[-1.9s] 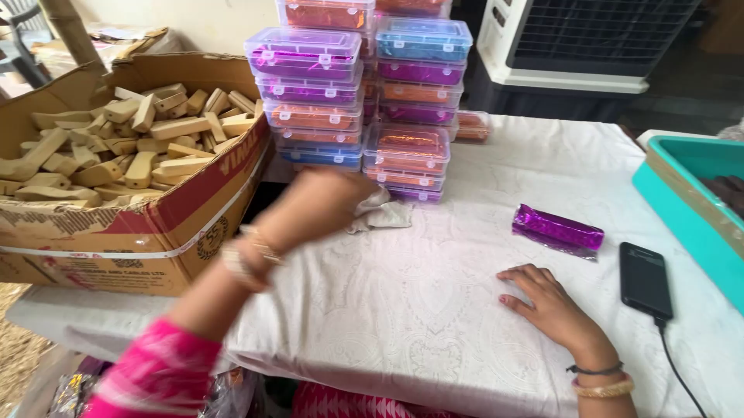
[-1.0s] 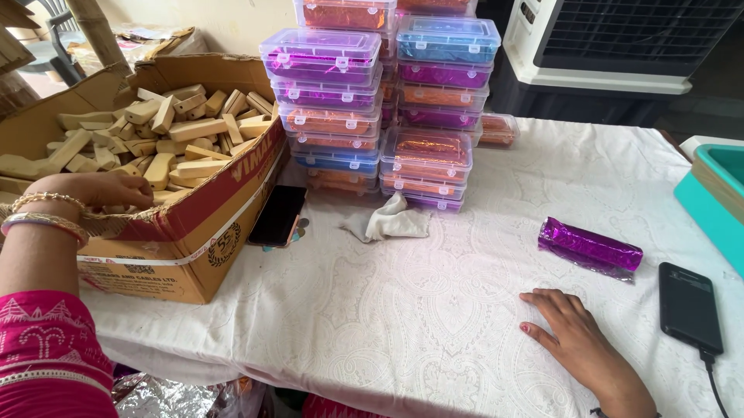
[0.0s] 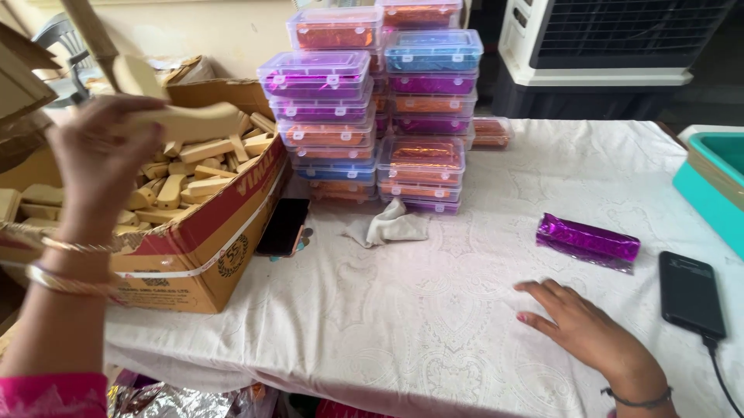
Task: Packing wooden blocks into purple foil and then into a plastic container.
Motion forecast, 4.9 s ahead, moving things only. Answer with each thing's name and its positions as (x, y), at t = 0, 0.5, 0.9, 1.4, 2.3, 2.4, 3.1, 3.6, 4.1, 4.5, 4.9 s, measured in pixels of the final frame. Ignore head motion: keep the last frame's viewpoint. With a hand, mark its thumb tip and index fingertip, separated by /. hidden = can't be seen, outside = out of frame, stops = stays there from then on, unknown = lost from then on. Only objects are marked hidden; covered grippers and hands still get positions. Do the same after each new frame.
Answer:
pale wooden block: (137, 79) (473, 191) (522, 217) (512, 216) (505, 226) stops
pale wooden block: (189, 121) (479, 253) (509, 259) (502, 252) (489, 255) stops
white wiping cloth: (388, 225) (388, 225) (388, 225) (388, 225) (432, 218) (430, 216) (500, 212) (569, 202) (562, 205) stops
left hand: (160, 117)/(162, 105) (453, 261)/(475, 248) (485, 267)/(504, 256) (481, 260)/(485, 248) (437, 218)/(430, 216) (438, 216)/(430, 213) (485, 222)/(472, 219) (446, 189)/(449, 145) (434, 190)/(441, 152) (435, 181)/(441, 154) (435, 187)/(443, 158)
right hand: (521, 321)/(517, 287) (509, 205)/(485, 191) (524, 206)/(528, 198) (530, 210)/(533, 209) (577, 267)/(573, 213) (571, 263)/(569, 210) (514, 222)/(505, 188) (586, 183)/(571, 182) (576, 188)/(562, 187) (574, 190)/(558, 190) (572, 191)/(557, 193)

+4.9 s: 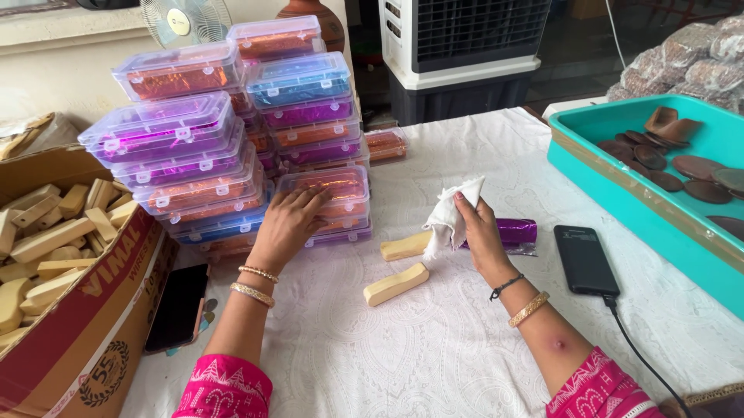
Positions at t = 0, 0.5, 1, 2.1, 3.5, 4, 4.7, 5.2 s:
white wiping cloth: (451, 212) (452, 218) (453, 219) (449, 221) (444, 219) (426, 240) (444, 207) (443, 222)
clear plastic container with orange foil pack: (324, 193) (270, 110) (144, 108) (132, 98) stops
clear plastic container with red-dotted orange foil pack: (339, 222) (339, 222) (339, 222) (326, 209) (285, 54) (279, 44) stops
clear plastic container with orange foil pack: (385, 145) (385, 145) (385, 145) (385, 145) (385, 145) (385, 145) (369, 138) (427, 168)
left hand: (328, 224)/(327, 192) (263, 154)/(268, 112) (141, 148)/(139, 99) (326, 235)/(329, 214) (310, 109)/(300, 58) (385, 156)/(390, 146) (395, 147)/(402, 139) (445, 195)/(467, 163)
right hand: (459, 196)/(448, 199) (459, 200)/(447, 206) (460, 200)/(448, 203) (455, 200)/(443, 205) (447, 200)/(435, 205) (421, 218)/(410, 228) (428, 228)/(421, 238) (425, 218)/(412, 228)

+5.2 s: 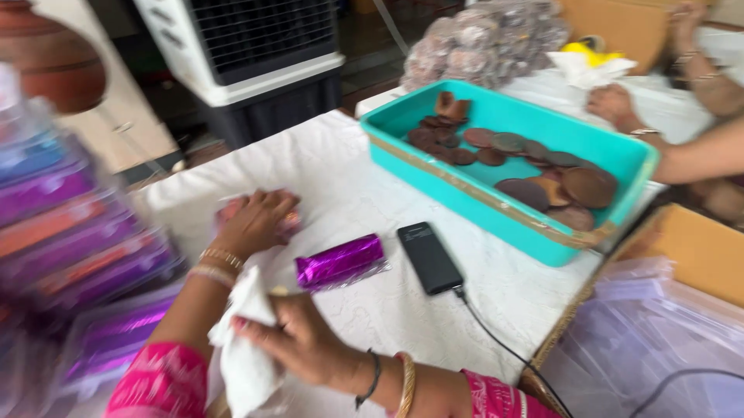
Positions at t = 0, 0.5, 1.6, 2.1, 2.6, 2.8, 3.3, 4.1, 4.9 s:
pale wooden block: (256, 320) (256, 320) (256, 320) (256, 320) (254, 343) (260, 349) (246, 378) outside outside
pale wooden block: outside outside outside outside outside outside outside (292, 358) (291, 351)
white wiping cloth: (248, 346) (280, 307) (286, 293) (297, 273) (254, 320) (257, 312) (275, 286) (276, 289) (248, 331)
clear plastic container with orange foil pack: (256, 217) (280, 217) (114, 334) (109, 347) stops
left hand: (285, 241)/(297, 200) (284, 248)/(266, 202) (168, 378)/(151, 307) (183, 348)/(156, 304) (258, 364)/(240, 345) (255, 370)/(254, 351) (253, 361)/(226, 347) (291, 375)/(273, 360) (231, 335)/(250, 308)
right hand: (236, 329)/(230, 337) (276, 284)/(264, 294) (284, 266)/(276, 275) (291, 258)/(294, 253) (264, 340)/(254, 308) (265, 328)/(265, 308) (264, 307)/(294, 309) (286, 277)/(277, 286) (219, 407)/(203, 355)

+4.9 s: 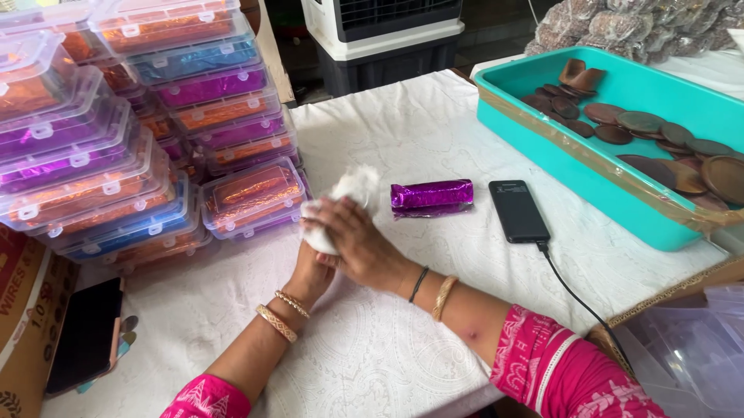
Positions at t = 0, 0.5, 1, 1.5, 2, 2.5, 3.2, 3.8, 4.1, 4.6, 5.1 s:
pale wooden block: (309, 229) (309, 229) (309, 229) (345, 228) (338, 206) (341, 204) (354, 232) (345, 231) (352, 209) (357, 218) (345, 226)
pale wooden block: (370, 234) (371, 230) (356, 248) (356, 248) (356, 248) (356, 248) (365, 242) (353, 240) (364, 218) (362, 227) (347, 238)
white wiping cloth: (345, 203) (376, 189) (392, 181) (386, 201) (377, 197) (359, 214) (384, 177) (355, 218) (382, 211) (402, 189) (371, 208)
left hand: (328, 214)/(342, 203) (377, 249)/(372, 231) (341, 227)/(333, 219) (338, 239)/(334, 224) (326, 208)/(323, 197) (360, 216)/(344, 184) (369, 269)/(348, 218) (358, 256)/(338, 229) (365, 234)/(339, 218) (359, 246)/(343, 219) (366, 242)/(346, 195)
right hand: (319, 246)/(311, 214) (372, 177)/(377, 203) (394, 164)/(394, 154) (374, 180)/(370, 179) (356, 202)/(361, 193) (348, 207)/(339, 197) (401, 161)/(389, 160) (353, 221)/(355, 218) (384, 177)/(359, 180) (410, 162)/(407, 159) (378, 176)/(373, 176)

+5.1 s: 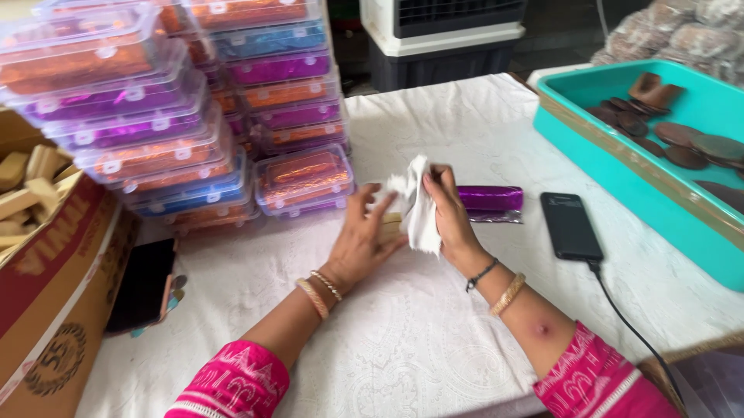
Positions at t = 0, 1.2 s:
white wiping cloth: (417, 207) (239, 271)
left hand: (408, 240)/(395, 191) (198, 315)/(188, 314)
right hand: (429, 176)/(422, 175) (398, 196)/(389, 201)

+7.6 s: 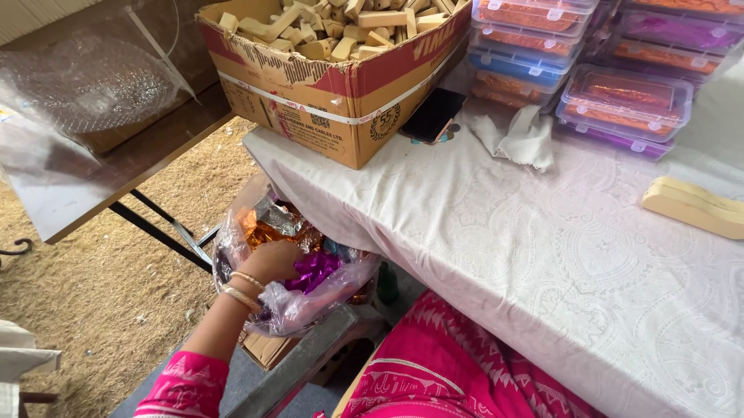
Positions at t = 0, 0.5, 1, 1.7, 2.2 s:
loose purple foil sheet: (309, 269) (305, 240) (536, 226) (657, 219) (724, 176)
left hand: (300, 277)/(293, 267) (311, 208)/(304, 198) (488, 257)/(512, 239) (415, 233)/(401, 236) (292, 248)/(290, 244)

